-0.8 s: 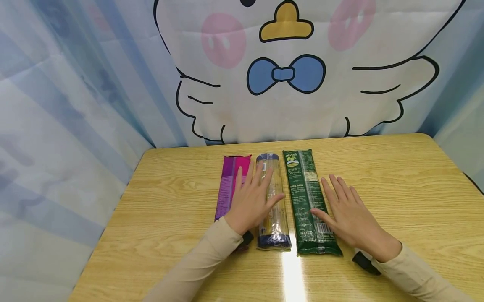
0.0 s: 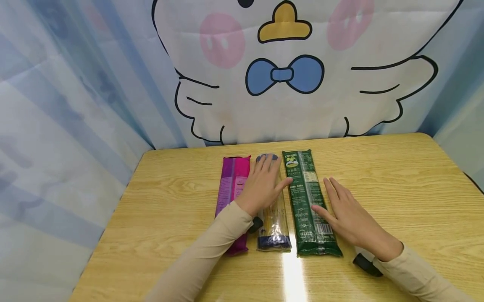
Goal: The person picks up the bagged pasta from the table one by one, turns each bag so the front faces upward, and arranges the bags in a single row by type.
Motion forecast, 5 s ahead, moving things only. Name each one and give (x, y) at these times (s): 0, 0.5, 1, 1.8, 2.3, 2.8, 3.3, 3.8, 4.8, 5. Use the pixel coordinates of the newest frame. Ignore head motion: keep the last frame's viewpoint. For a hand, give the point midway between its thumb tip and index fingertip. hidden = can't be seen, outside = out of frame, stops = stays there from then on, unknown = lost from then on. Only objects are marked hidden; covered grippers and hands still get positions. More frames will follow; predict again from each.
left hand: (287, 166) (288, 158) (290, 150) (292, 144) (293, 145) (290, 147) (292, 154) (291, 154) (288, 152) (287, 152)

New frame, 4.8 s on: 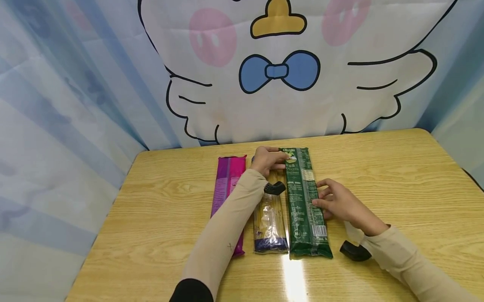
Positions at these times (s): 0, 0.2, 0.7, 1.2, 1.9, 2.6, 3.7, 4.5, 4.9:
green spaghetti bag with red label: (305, 200) (304, 198) (304, 193) (306, 190) stops
left hand: (284, 151) (283, 150) (280, 144) (284, 138) (285, 137) (286, 137) (296, 164) (296, 175) (293, 172)
right hand: (313, 192) (313, 191) (315, 185) (313, 178) (307, 181) (310, 180) (314, 173) (311, 175) (311, 175)

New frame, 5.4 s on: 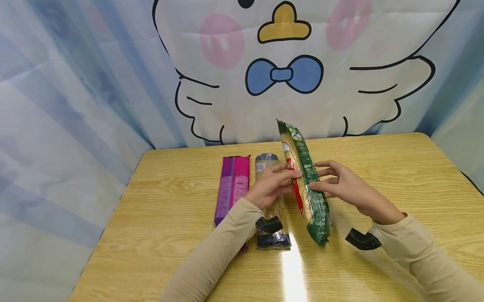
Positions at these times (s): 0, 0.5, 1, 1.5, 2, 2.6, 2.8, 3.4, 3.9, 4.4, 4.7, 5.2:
green spaghetti bag with red label: (306, 180) (305, 178) (306, 176) (307, 175) (309, 173) (311, 172) (311, 173) (306, 175) (302, 178) (304, 178) (307, 179) (307, 182)
left hand: (294, 169) (297, 166) (298, 165) (299, 165) (296, 162) (293, 163) (293, 160) (292, 159) (292, 159) (292, 160) (289, 162) (294, 168)

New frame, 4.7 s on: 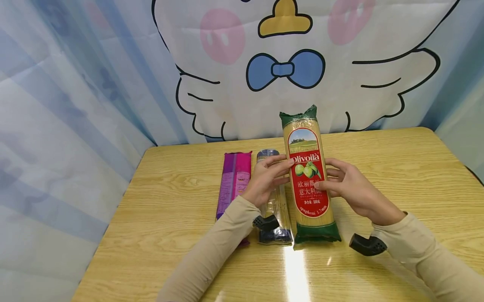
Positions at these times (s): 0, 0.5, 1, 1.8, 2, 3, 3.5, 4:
green spaghetti bag with red label: (308, 175) (308, 178) (308, 178) (311, 182) (313, 182) (322, 178) (327, 177) (329, 175)
left hand: (290, 159) (295, 164) (293, 163) (296, 165) (297, 167) (308, 164) (313, 162) (316, 160)
right hand: (316, 170) (317, 171) (318, 171) (323, 174) (325, 173) (334, 169) (338, 168) (341, 167)

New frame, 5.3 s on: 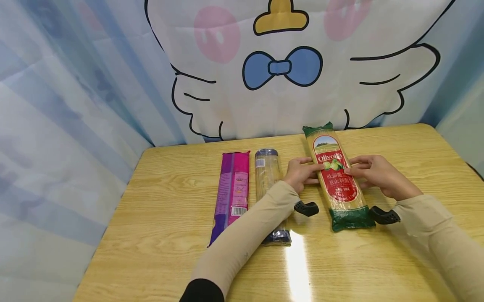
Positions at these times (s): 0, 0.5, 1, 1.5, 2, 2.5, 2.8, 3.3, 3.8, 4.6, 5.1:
clear spaghetti bag with blue ends: (265, 185) (265, 185) (265, 185) (265, 185) (265, 185) (265, 185) (265, 185) (265, 185) (265, 185) (272, 193) (274, 193)
left hand: (320, 160) (321, 162) (319, 162) (309, 158) (294, 158) (271, 155) (262, 157) (255, 160) (257, 162) (259, 163) (263, 167)
right hand: (345, 164) (346, 166) (350, 165) (345, 163) (329, 163) (313, 163) (304, 165) (294, 169) (288, 176) (278, 184) (278, 185)

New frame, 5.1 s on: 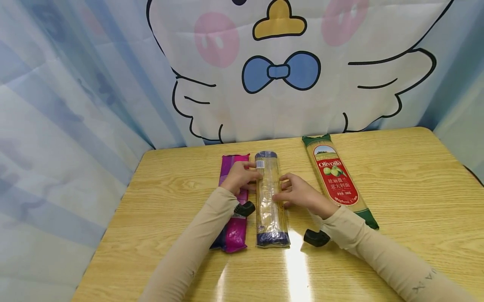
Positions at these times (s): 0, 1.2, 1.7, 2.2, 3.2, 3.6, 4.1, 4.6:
clear spaghetti bag with blue ends: (270, 197) (269, 203) (274, 200) (274, 198) (274, 199) (272, 198) (277, 199) (285, 196)
right hand: (277, 187) (277, 188) (278, 182) (278, 178) (283, 172) (284, 173) (276, 175) (275, 177)

